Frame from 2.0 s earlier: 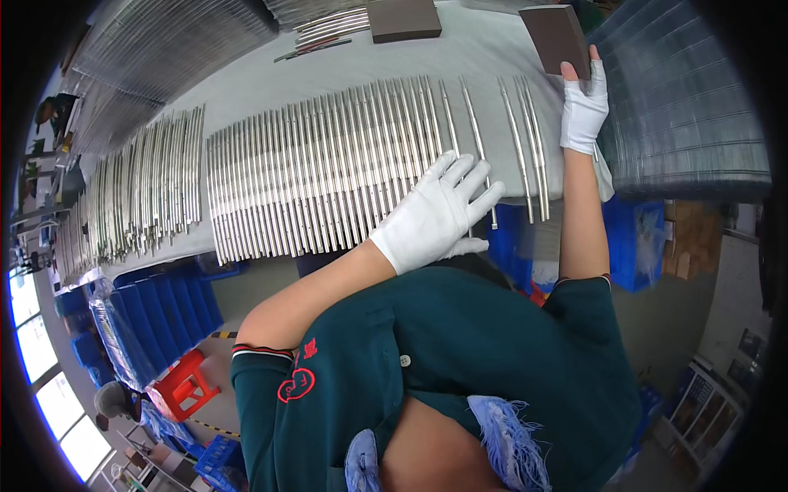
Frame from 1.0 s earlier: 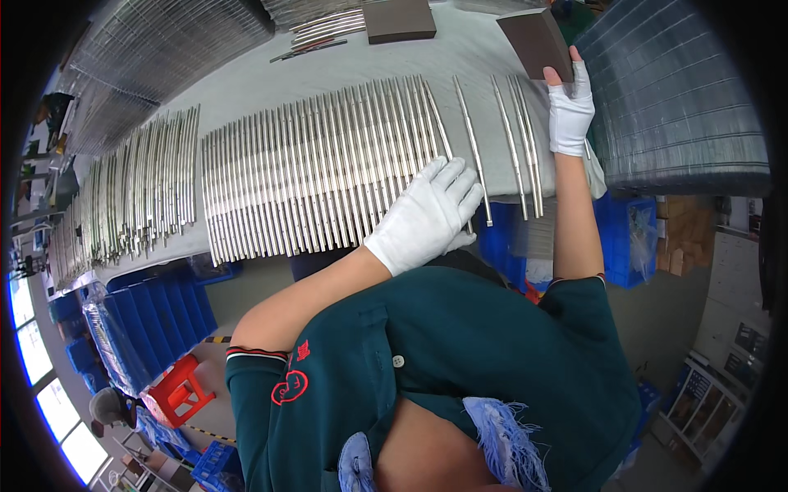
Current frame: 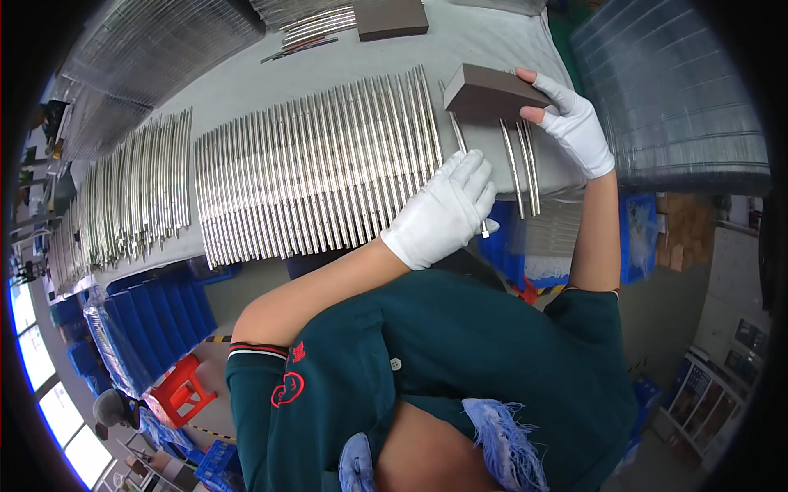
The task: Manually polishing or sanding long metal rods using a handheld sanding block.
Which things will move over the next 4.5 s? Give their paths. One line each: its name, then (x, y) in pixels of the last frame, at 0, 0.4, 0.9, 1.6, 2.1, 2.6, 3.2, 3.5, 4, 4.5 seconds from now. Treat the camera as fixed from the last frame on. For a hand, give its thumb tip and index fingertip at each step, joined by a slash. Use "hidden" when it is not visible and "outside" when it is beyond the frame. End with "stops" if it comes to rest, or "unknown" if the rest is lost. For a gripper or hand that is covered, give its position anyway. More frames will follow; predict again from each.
brown sanding block: (495, 93) (494, 111) (471, 117) (489, 111) (547, 31) (527, 26) (366, 56) (408, 17) (481, 113) (441, 124)
long metal rod: (465, 153) (467, 154) (467, 155) (465, 153) (459, 152) (446, 145) hidden hidden hidden hidden
left hand: (490, 226)/(485, 185) (494, 227)/(486, 191) (492, 229)/(485, 193) (491, 231)/(481, 198) (478, 224)/(485, 188) (471, 233)/(478, 181) (474, 231)/(476, 181) (462, 216)/(467, 176) (472, 237)/(476, 200) (478, 237)/(473, 208)
right hand: (523, 110)/(515, 73) (526, 120)/(504, 86) (507, 126)/(484, 92) (515, 123)/(500, 84) (555, 56)/(572, 29) (539, 47)/(560, 29) (389, 53)/(375, 32) (434, 26)/outside (506, 121)/(489, 84) (484, 132)/(455, 98)

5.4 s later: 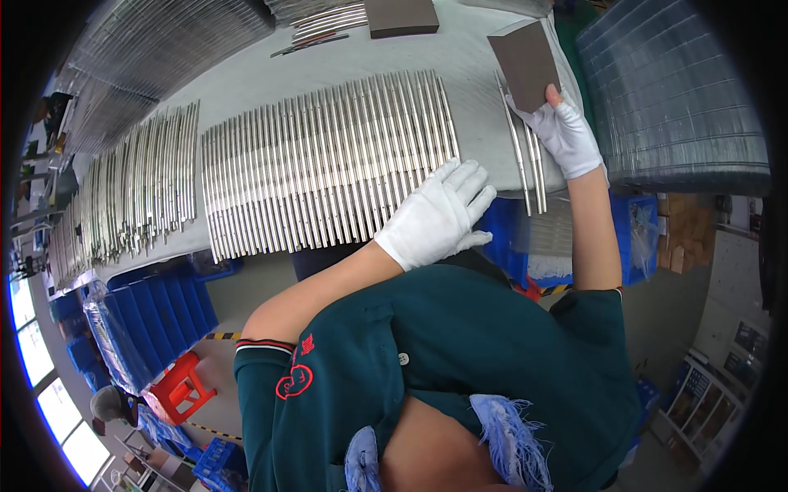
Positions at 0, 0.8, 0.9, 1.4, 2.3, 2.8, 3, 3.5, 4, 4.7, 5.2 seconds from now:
brown sanding block: (526, 64) (402, 27) (394, 35) (476, 16) (494, 16) (495, 15) (498, 16) (497, 17) (510, 15) (510, 15) (513, 10)
bunch of three metal rods: (527, 144) (468, 141) (468, 141) hidden hidden hidden hidden hidden hidden hidden hidden
bunch of metal rods: hidden hidden hidden (463, 142) (463, 136) (481, 137) (477, 136) (474, 140) (506, 137) stops
bunch of metal rods: hidden hidden hidden hidden hidden hidden hidden (424, 141) (425, 146) (441, 145) (447, 143)
left hand: (484, 236)/(488, 188) (499, 227)/(503, 181) (496, 224)/(499, 180) (469, 236)/(468, 172) (460, 253)/(468, 182) (492, 252)/(510, 186) (484, 253)/(502, 186) (477, 253)/(490, 185) (429, 258)/(437, 184) (453, 256)/(468, 185) (469, 253)/(484, 188)
right hand: (552, 86)/(530, 65) (433, 35)/(424, 21) (422, 40)/(417, 23) (481, 7)/outside (507, 12)/(500, 3) (508, 8)/outside (512, 10)/(506, 0) (509, 11)/(502, 4) (523, 15)/(514, 8) (524, 15)/(515, 7) (529, 22)/(518, 11)

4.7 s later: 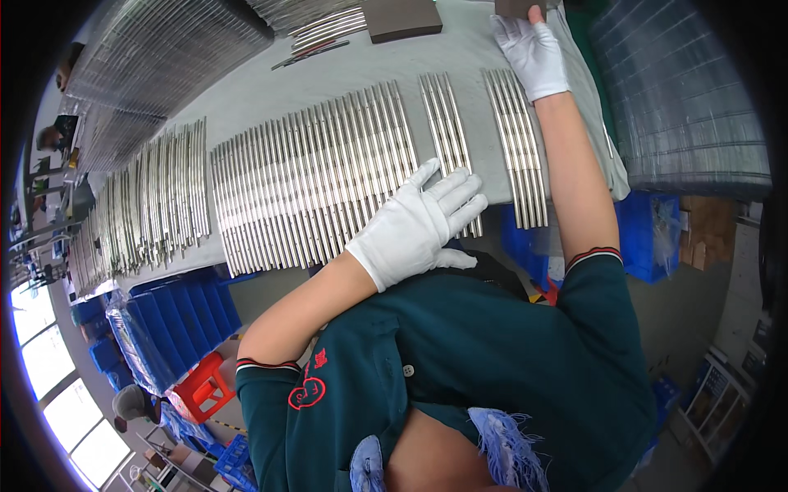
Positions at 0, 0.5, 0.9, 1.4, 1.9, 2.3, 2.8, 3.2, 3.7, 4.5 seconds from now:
brown sanding block: (517, 7) (520, 1) outside outside outside outside outside outside outside outside
bunch of metal rods: (452, 153) (457, 151) (487, 146) stops
bunch of metal rods: hidden (398, 157) (403, 160) (425, 155) (404, 159) (434, 155) (448, 153) stops
bunch of metal rods: hidden hidden hidden hidden hidden hidden (376, 166) (392, 162) (378, 167) (421, 158)
left hand: (467, 267)/(482, 194) (483, 264)/(498, 197) (417, 256)/(403, 186) (459, 258)/(462, 189) (425, 263)/(416, 192) (468, 269)/(481, 192) (417, 267)/(403, 196) (438, 269)/(437, 194) (417, 273)/(409, 201) (393, 267)/(372, 197)
right hand: (531, 7)/outside (538, 14)/(525, 3) (541, 15)/(527, 5) (538, 15)/(525, 4) (541, 14)/(526, 4) (541, 13)/(526, 4) (540, 13)/(526, 2) (540, 12)/(526, 1) (539, 10)/(525, 0) (547, 11)/(532, 1)

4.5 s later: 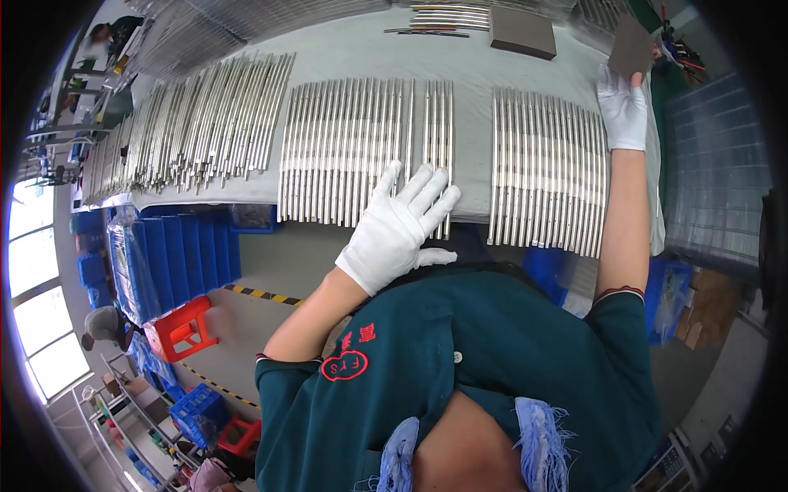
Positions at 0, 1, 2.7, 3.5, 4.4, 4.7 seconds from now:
brown sanding block: (632, 49) (631, 48) (633, 51) (611, 39) (428, 26) (503, 72)
bunch of metal rods: (437, 156) (442, 157) (480, 160) hidden hidden hidden
bunch of metal rods: hidden hidden (398, 154) (439, 156) stops
left hand: (447, 258)/(452, 185) (455, 261)/(465, 194) (420, 251)/(415, 180) (473, 257)/(482, 187) (467, 241)/(480, 185) (458, 235)/(477, 187)
right hand: (636, 73)/(625, 59) (637, 75)/(625, 59) (644, 82)/(631, 62) (616, 65)/(609, 51) (457, 31)/(444, 12) (520, 90)/(526, 50)

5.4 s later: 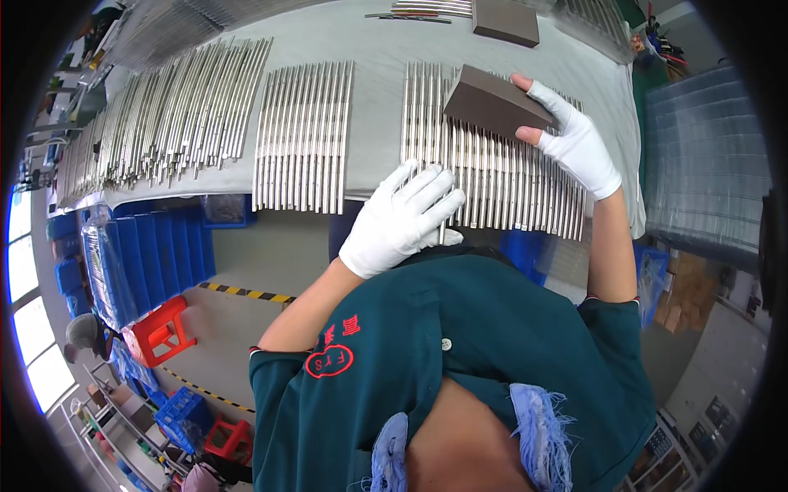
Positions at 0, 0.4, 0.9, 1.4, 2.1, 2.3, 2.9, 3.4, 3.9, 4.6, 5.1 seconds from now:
brown sanding block: (497, 105) (479, 114) (460, 117) (451, 125) (567, 100) (572, 109) (529, 110) (521, 114) (491, 117) (520, 120) (527, 118)
left hand: (453, 236)/(457, 192) (459, 241)/(460, 193) (460, 243)/(464, 196) (458, 243)/(463, 197) (455, 242)/(461, 194) (446, 236)/(455, 186) (442, 212)/(463, 180) (456, 235)/(461, 200) (462, 248)/(466, 210) (457, 243)/(460, 209) (464, 237)/(462, 207)
right hand: (518, 123)/(516, 73) (500, 132)/(479, 87) (491, 133)/(466, 89) (484, 136)/(455, 95) (579, 132)/(593, 85) (582, 138)/(597, 95) (542, 140)/(554, 91) (535, 143)/(542, 93) (517, 134)/(495, 88) (539, 142)/(531, 92) (547, 145)/(546, 92)

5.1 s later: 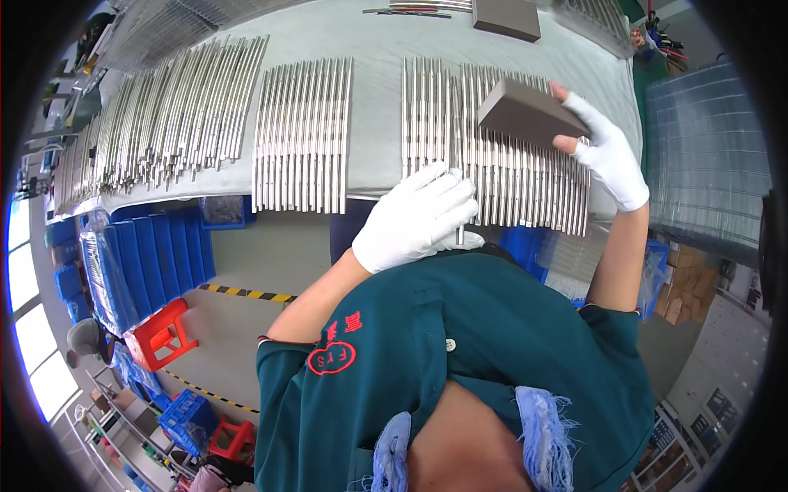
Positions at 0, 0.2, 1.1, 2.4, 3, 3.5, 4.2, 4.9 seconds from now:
brown sanding block: (532, 114) (591, 83) (562, 84) (494, 106) (630, 72) (619, 58) (606, 60) (566, 64)
left hand: (469, 234)/(467, 204) (464, 238)/(468, 197) (429, 215)/(451, 175) (451, 233)/(448, 193) (453, 238)/(454, 180) (449, 224)/(420, 139) (504, 223)/(519, 176) (505, 229)/(520, 187)
right hand: (552, 142)/(550, 88) (600, 113)/(623, 72) (574, 114)/(592, 72) (515, 127)/(502, 79) (619, 86)/(650, 86) (609, 75)/(644, 70) (599, 77)/(633, 69) (571, 90)/(588, 58)

